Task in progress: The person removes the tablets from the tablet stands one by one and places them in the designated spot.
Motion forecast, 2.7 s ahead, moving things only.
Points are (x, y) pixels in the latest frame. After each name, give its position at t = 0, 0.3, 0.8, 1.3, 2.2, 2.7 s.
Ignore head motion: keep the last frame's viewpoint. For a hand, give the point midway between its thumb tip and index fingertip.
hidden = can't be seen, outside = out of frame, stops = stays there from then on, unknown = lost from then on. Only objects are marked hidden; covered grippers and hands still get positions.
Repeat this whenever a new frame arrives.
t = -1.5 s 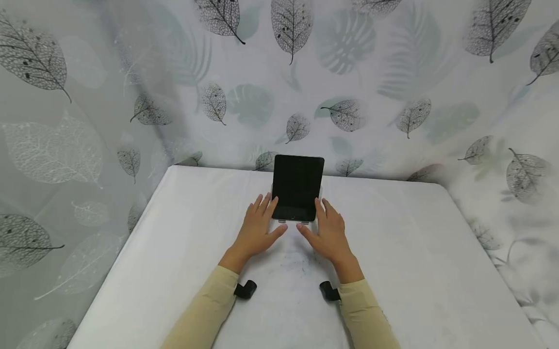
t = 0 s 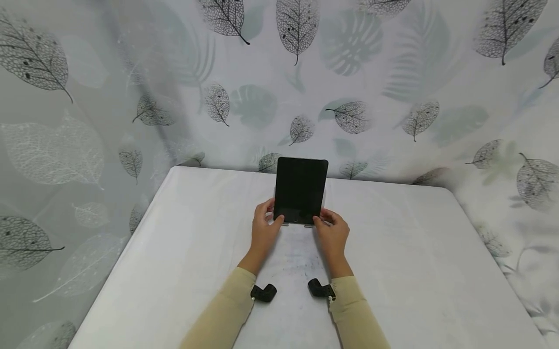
black tablet: (300, 191) (300, 191) (300, 194) (308, 190) (349, 191) (359, 205)
left hand: (281, 207) (281, 212) (282, 212) (288, 210) (331, 215) (345, 222)
right hand: (320, 213) (319, 217) (318, 220) (325, 214) (371, 215) (384, 224)

